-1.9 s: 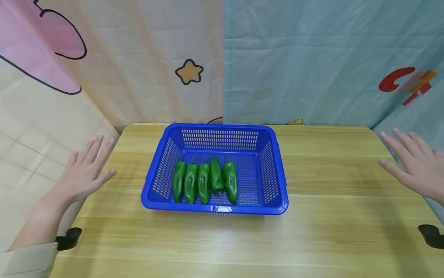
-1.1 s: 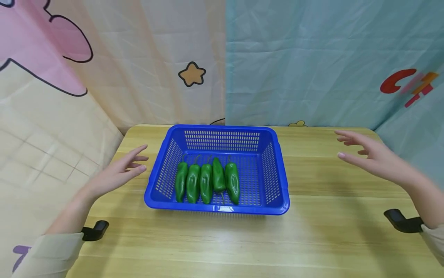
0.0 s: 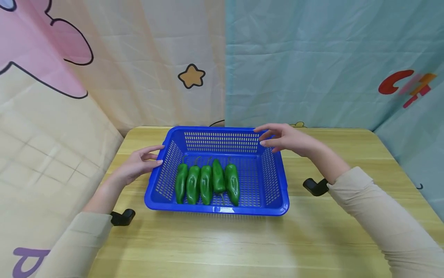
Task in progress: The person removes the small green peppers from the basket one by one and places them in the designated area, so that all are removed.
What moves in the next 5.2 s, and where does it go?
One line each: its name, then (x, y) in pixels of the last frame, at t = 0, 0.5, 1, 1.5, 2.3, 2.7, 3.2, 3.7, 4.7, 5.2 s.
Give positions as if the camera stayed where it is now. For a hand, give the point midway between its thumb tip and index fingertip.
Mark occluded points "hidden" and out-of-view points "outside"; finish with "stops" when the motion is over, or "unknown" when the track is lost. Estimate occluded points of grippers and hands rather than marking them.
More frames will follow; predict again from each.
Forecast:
small green pepper: (232, 184) (232, 184) (232, 184) (232, 184) (232, 184) (232, 184) (232, 181) (231, 179) (232, 166) (236, 160)
right hand: (257, 138) (235, 144) (226, 156) (230, 163) (227, 172) (227, 173) (227, 170) (226, 168) (229, 154) (233, 146)

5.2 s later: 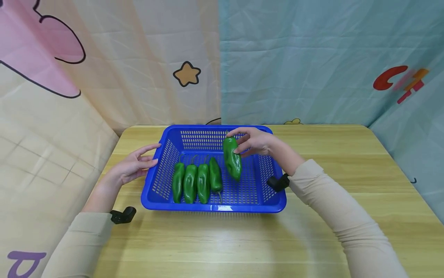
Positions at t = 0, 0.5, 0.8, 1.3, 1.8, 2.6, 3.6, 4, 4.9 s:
small green pepper: (233, 158) (240, 150) (248, 147) (260, 145) (272, 143) (285, 145) (292, 147) (290, 150) (286, 156)
right hand: (229, 144) (239, 136) (247, 133) (259, 129) (271, 129) (286, 130) (293, 135) (292, 139) (287, 146)

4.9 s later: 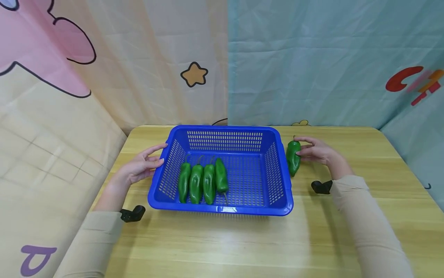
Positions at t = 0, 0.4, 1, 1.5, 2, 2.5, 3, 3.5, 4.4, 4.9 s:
right hand: (294, 147) (292, 148) (292, 148) (292, 147) (296, 146) (298, 142) (298, 138) (286, 139) (258, 142) (241, 146)

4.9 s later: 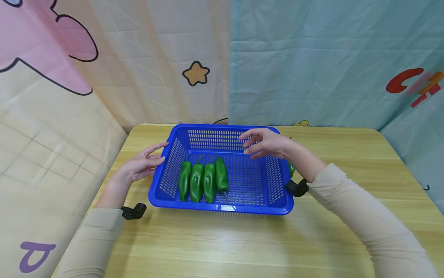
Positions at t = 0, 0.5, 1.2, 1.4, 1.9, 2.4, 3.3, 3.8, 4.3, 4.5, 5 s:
right hand: (242, 146) (229, 153) (221, 161) (220, 163) (218, 167) (217, 169) (214, 168) stops

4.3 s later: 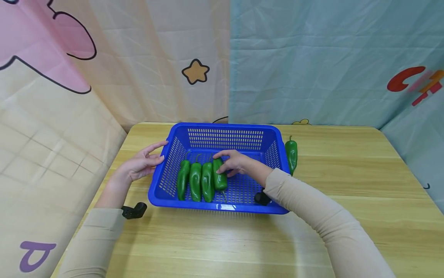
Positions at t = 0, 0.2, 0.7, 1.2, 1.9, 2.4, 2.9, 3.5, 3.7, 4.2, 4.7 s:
small green pepper: (220, 175) (220, 174) (219, 175) (219, 174) (220, 174) (221, 171) (223, 168) (225, 164) (227, 163) (233, 159) (238, 156)
right hand: (213, 166) (214, 166) (213, 165) (214, 164) (214, 164) (215, 161) (218, 157) (221, 153) (223, 151) (229, 147) (235, 143)

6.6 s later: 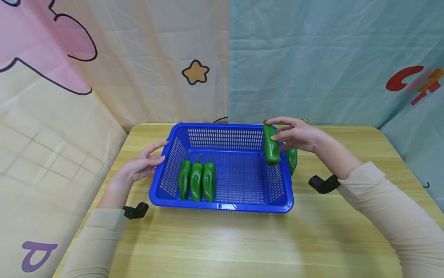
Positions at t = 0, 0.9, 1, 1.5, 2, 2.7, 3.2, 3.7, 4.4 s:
small green pepper: (271, 144) (288, 147) (290, 147) (295, 150) (298, 153) (304, 157) (306, 159) stops
right hand: (268, 131) (286, 134) (288, 135) (293, 137) (297, 140) (304, 146) (306, 149) (306, 152) (304, 152)

